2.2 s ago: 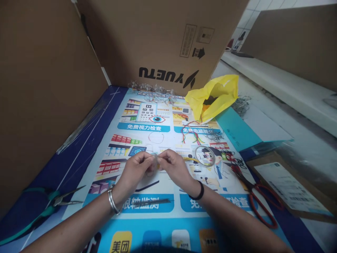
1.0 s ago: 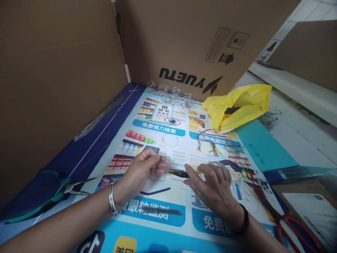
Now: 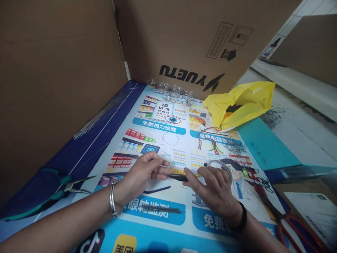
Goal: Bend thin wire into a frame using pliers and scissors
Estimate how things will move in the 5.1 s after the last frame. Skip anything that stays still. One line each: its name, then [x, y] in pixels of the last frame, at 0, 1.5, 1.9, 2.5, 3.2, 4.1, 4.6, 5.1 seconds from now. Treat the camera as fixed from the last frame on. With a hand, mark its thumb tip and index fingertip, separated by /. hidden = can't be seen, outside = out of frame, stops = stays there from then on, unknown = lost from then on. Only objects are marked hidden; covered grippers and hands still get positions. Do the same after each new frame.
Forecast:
yellow-handled needle-nose pliers: [184, 179] [187, 174] [178, 179] [176, 179] [176, 179] [189, 172] [184, 153] [183, 148]
thin looped wire frame: [163, 172] [160, 170] [159, 176] [156, 179] [160, 172] [162, 169] [164, 169] [160, 160]
left hand: [166, 157]/[163, 163] [165, 154]/[161, 160] [166, 159]/[162, 166] [167, 161]/[165, 166] [169, 163]/[165, 168] [161, 160]/[163, 164] [175, 156]/[178, 160] [164, 146]/[160, 145]
right hand: [189, 182]/[185, 172] [188, 179]/[189, 172] [185, 181]/[180, 174] [180, 183]/[177, 174] [178, 185]/[179, 173] [189, 176]/[186, 170] [179, 158]/[181, 162] [181, 149]/[181, 152]

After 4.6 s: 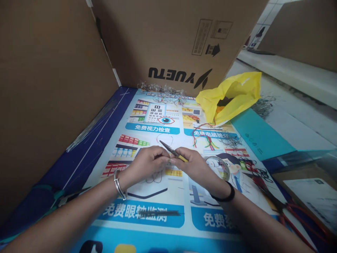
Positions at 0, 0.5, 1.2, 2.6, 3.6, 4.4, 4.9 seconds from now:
thin looped wire frame: [157, 172] [154, 163] [154, 167] [155, 167] [154, 170] [160, 172] [158, 172]
left hand: [168, 158]/[171, 161] [157, 149]/[154, 148] [150, 153]/[153, 153] [156, 154]/[156, 155] [158, 152]/[156, 155] [165, 157]/[162, 162] [165, 158]/[158, 165]
right hand: [171, 159]/[174, 163] [175, 150]/[175, 153] [174, 156]/[170, 154] [176, 156]/[171, 155] [179, 156]/[174, 156] stops

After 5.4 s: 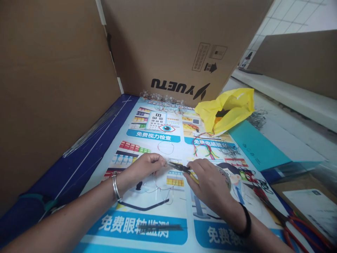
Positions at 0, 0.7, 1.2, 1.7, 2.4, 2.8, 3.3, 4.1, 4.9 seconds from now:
yellow-handled needle-nose pliers: [186, 169] [185, 171] [183, 172] [183, 173] [180, 179] [179, 181] [181, 176] [182, 174] [183, 171]
thin looped wire frame: [162, 179] [162, 181] [162, 181] [161, 182] [153, 191] [151, 194] [157, 187] [159, 184] [163, 181]
left hand: [166, 162]/[163, 169] [167, 165]/[163, 172] [168, 167]/[163, 174] [167, 167]/[163, 174] [162, 180]/[162, 183] [161, 182]/[162, 186] [165, 175]/[161, 178] [165, 172]/[161, 175] [167, 169]/[165, 171]
right hand: [187, 173]/[188, 170] [190, 173]/[188, 169] [186, 173]/[188, 175] [183, 176]/[187, 176] [181, 181]/[183, 179] [183, 182]/[184, 181] [182, 179]/[187, 179] [182, 177]/[186, 177] [183, 174]/[187, 174]

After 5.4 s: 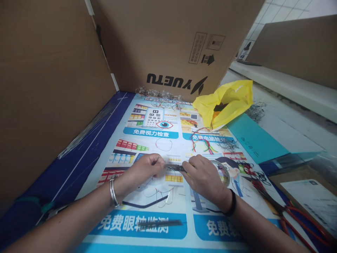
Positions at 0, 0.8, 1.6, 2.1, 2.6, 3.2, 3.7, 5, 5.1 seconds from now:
yellow-handled needle-nose pliers: [181, 168] [184, 159] stops
thin looped wire frame: [161, 179] [161, 171] [166, 174] [167, 179] [170, 184] [171, 185] [170, 184] [167, 185] [167, 185]
left hand: [163, 168]/[162, 170] [158, 155]/[155, 161] [163, 159]/[159, 165] [165, 165]/[161, 170] [165, 172]/[164, 176] [166, 173]/[163, 176] [165, 170]/[162, 173] [167, 165]/[162, 171] [167, 165]/[162, 171]
right hand: [183, 169]/[187, 171] [183, 164]/[183, 156] [179, 165]/[177, 165] [178, 164]/[174, 161] [175, 166]/[170, 158] [175, 169]/[173, 173] [175, 169]/[175, 173] [174, 178]/[174, 172] [175, 180]/[175, 174]

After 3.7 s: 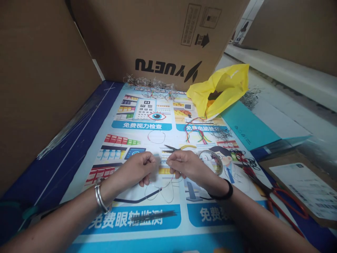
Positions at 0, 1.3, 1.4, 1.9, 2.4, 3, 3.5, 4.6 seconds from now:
left hand: [157, 164]/[155, 167] [159, 158]/[154, 164] [159, 159]/[154, 165] [161, 159]/[155, 168] [161, 162]/[158, 169] [159, 156]/[155, 161] [159, 156]/[157, 162] [158, 154]/[158, 158]
right hand: [167, 162]/[168, 166] [167, 171]/[168, 165] [168, 173]/[168, 167] [169, 172]/[170, 173] [168, 165]/[166, 165] [167, 162]/[168, 162] [168, 165]/[169, 166] [168, 166]/[169, 169]

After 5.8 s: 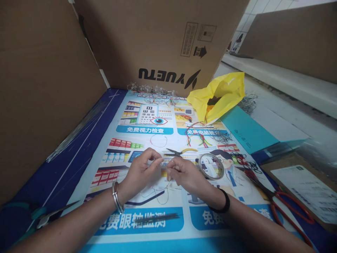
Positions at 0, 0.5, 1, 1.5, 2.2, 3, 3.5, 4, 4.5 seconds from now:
yellow-handled needle-nose pliers: [178, 154] [178, 154] [179, 154] [181, 155] [179, 164] [178, 164] [178, 166] [177, 167] [178, 170]
thin looped wire frame: [165, 177] [165, 178] [158, 174] [159, 174] [160, 175] [162, 176] [162, 177] [162, 178] [161, 180]
left hand: [160, 159]/[160, 162] [159, 156]/[158, 159] [156, 153]/[154, 157] [154, 153]/[152, 157] [156, 156]/[156, 159] [159, 160]/[159, 163] [159, 164]/[161, 169] [159, 165]/[161, 172] [159, 169]/[161, 175]
right hand: [169, 170]/[168, 175] [168, 169]/[168, 174] [184, 162]/[182, 151] [186, 159]/[186, 158] [179, 168]/[182, 165] [178, 169]/[182, 167] [179, 170]/[183, 168] [179, 171]/[183, 170] [179, 174]/[183, 171]

